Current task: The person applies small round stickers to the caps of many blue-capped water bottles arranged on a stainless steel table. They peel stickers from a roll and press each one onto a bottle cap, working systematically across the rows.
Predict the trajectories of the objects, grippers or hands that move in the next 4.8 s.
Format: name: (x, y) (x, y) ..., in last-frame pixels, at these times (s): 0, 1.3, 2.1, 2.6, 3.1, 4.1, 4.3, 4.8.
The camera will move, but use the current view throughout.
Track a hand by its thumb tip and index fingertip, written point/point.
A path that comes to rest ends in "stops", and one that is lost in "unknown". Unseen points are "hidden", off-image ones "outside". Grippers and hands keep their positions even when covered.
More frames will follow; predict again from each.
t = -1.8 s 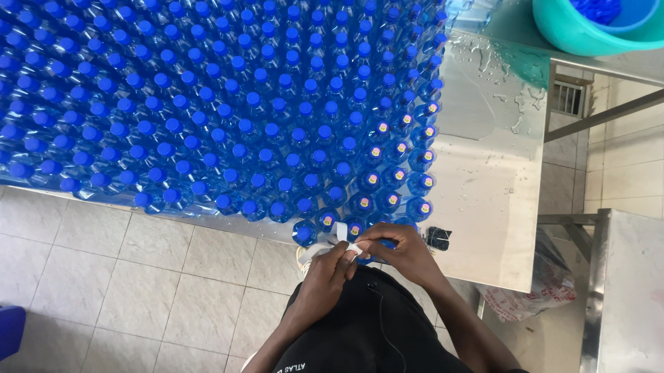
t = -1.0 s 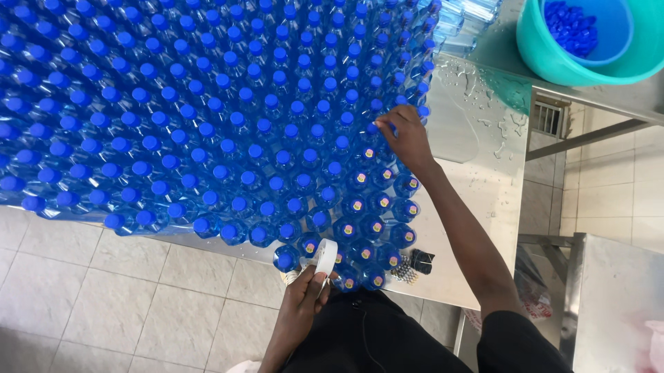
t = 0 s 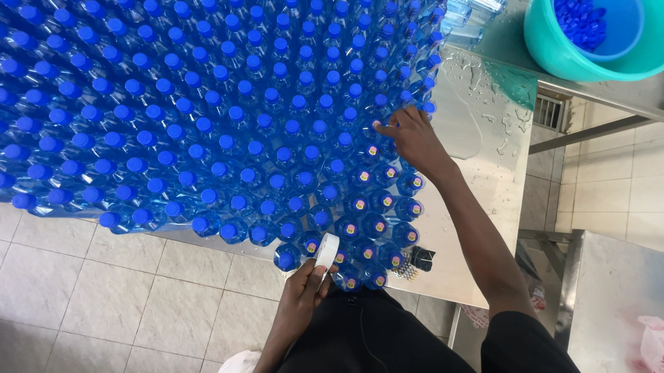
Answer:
white sticker backing strip: (327, 252) (324, 264) (325, 275) (341, 267) (334, 255) (333, 251) (330, 252) (322, 259)
small round sticker: hidden hidden (334, 289) (373, 220) (403, 114) (398, 120) stops
left hand: (321, 266)/(338, 270) (321, 279)/(338, 281) (332, 290)/(332, 310) (337, 282)/(355, 287) (332, 270)/(348, 276) (331, 266)/(347, 271) (326, 269)/(343, 274) (317, 273)/(336, 276)
right hand: (404, 133)/(376, 126) (334, 258)/(332, 244) (341, 291)/(334, 284) (377, 220)/(375, 217) (403, 115)/(403, 111) (413, 125)/(397, 121) (417, 126)/(400, 123) (377, 209)/(366, 196)

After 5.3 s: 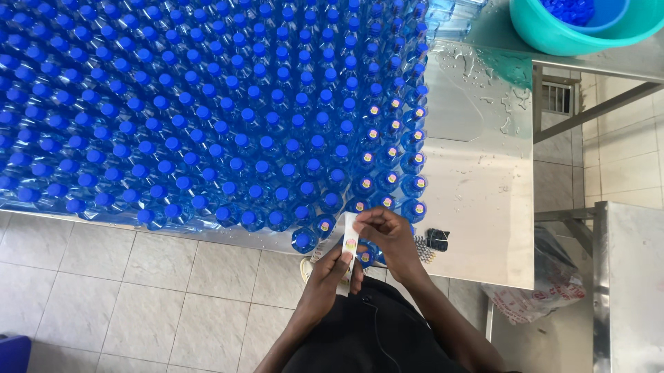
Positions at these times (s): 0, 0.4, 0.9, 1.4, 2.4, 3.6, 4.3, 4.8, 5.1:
small round sticker: hidden hidden (360, 248) (373, 218) (422, 85) (420, 87) stops
left hand: (349, 252)/(367, 249) (350, 253)/(363, 257) (362, 253)/(370, 266) (363, 245)/(380, 251) (351, 231)/(368, 238) (348, 233)/(364, 237) (347, 239)/(364, 240) (337, 252)/(352, 252) (339, 252)/(350, 255)
right hand: (356, 226)/(358, 220) (355, 256)/(354, 241) (367, 254)/(360, 248) (376, 216)/(370, 219) (421, 87)/(422, 86) (434, 96)/(423, 88) (353, 223)/(355, 215) (349, 227)/(348, 221) (346, 254)/(342, 239)

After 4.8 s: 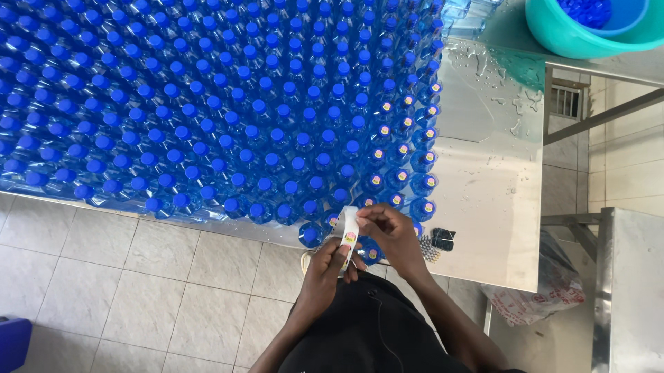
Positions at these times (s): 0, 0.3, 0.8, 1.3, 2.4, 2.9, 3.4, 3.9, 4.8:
white sticker backing strip: (350, 232) (351, 234) (361, 247) (360, 234) (349, 227) (349, 226) (342, 224) (347, 259) (306, 225)
small round sticker: hidden hidden (363, 242) (385, 167) (389, 84) stops
left hand: (346, 246)/(361, 247) (348, 247)/(359, 250) (363, 246)/(373, 256) (359, 238)/(373, 244) (347, 230)/(362, 230) (347, 228)/(362, 228) (341, 224)/(358, 228) (345, 257)/(357, 262) (306, 245)/(333, 252)
right hand: (358, 222)/(357, 216) (355, 249)/(352, 234) (370, 245)/(363, 239) (390, 166)/(386, 166) (389, 83)/(391, 82) (404, 88)/(388, 87) (401, 89)/(391, 80) (354, 248)/(349, 253) (320, 264)/(314, 249)

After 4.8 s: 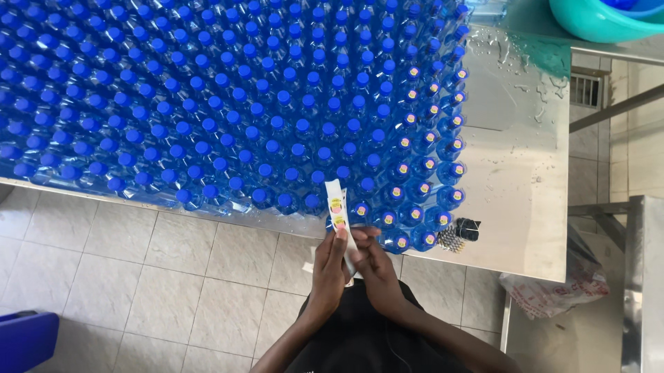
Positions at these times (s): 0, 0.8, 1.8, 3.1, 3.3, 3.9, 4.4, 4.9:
white sticker backing strip: (338, 211) (386, 203) (407, 217) (386, 201) (386, 200) (378, 201) (367, 199) (333, 223)
small round sticker: hidden hidden (417, 211) (434, 67) stops
left hand: (341, 230)/(367, 236) (380, 230)/(381, 252) (408, 232)/(417, 234) (383, 219)/(402, 233) (383, 218)/(402, 233) (374, 219)/(394, 233) (369, 221)/(386, 230) (333, 245)/(350, 253)
right hand: (352, 250)/(344, 236) (389, 241)/(385, 221) (424, 209)/(416, 211) (433, 67)/(436, 66) (432, 71)/(433, 70) (459, 76)/(435, 72) (386, 213)/(382, 217) (366, 248)/(371, 249)

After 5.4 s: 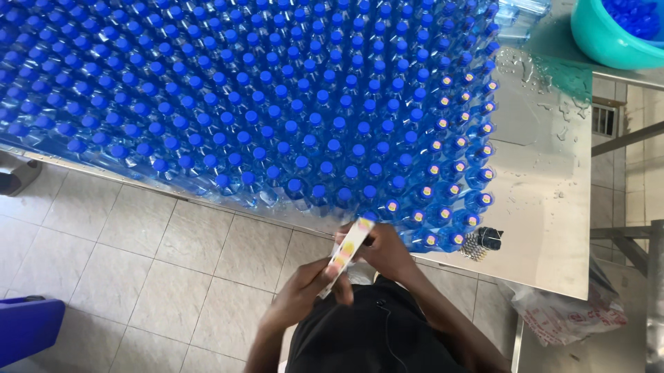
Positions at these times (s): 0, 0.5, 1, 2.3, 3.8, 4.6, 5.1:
white sticker backing strip: (350, 246) (333, 239) (346, 231) (396, 223) (420, 226) (408, 214) (408, 212)
small round sticker: hidden hidden hidden hidden (429, 221) (504, 67) (492, 60)
left hand: (339, 266)/(349, 292) (322, 258)/(340, 265) (338, 249)/(353, 264) (395, 239)/(404, 234) (428, 229)/(440, 235) (410, 226)/(425, 238) (409, 224)/(425, 235)
right hand: (342, 243)/(337, 236) (333, 229)/(326, 225) (357, 227)/(351, 201) (397, 216)/(402, 177) (433, 217)/(425, 225) (505, 65)/(502, 68) (491, 61)/(492, 61)

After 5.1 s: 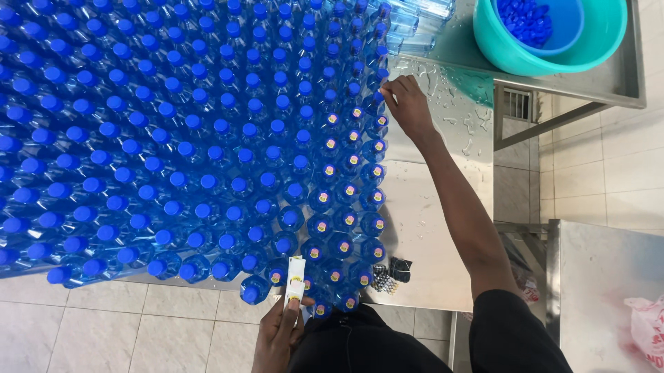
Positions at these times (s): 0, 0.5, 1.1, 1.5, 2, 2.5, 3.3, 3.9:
white sticker backing strip: (295, 282) (296, 277) (282, 277) (292, 272) (282, 290) (273, 325) (302, 288) (291, 273)
small round sticker: (382, 89) (379, 96) (379, 97) (374, 104) (374, 104) (374, 104) (374, 104) hidden
small round sticker: hidden hidden hidden hidden hidden (277, 324) (333, 224) (353, 86)
left hand: (293, 300)/(315, 304) (295, 296)/(317, 301) (282, 294)/(305, 297) (294, 291)/(310, 300) (276, 316)/(298, 316) (279, 331)/(290, 332) (293, 315)/(310, 321) (286, 299)/(306, 296)
right hand: (381, 90)/(383, 90) (378, 97)/(378, 96) (394, 100)/(384, 92) (297, 280)/(288, 241) (286, 289)/(314, 240) (284, 332)/(278, 320) (339, 224)/(335, 223) (352, 86)/(354, 85)

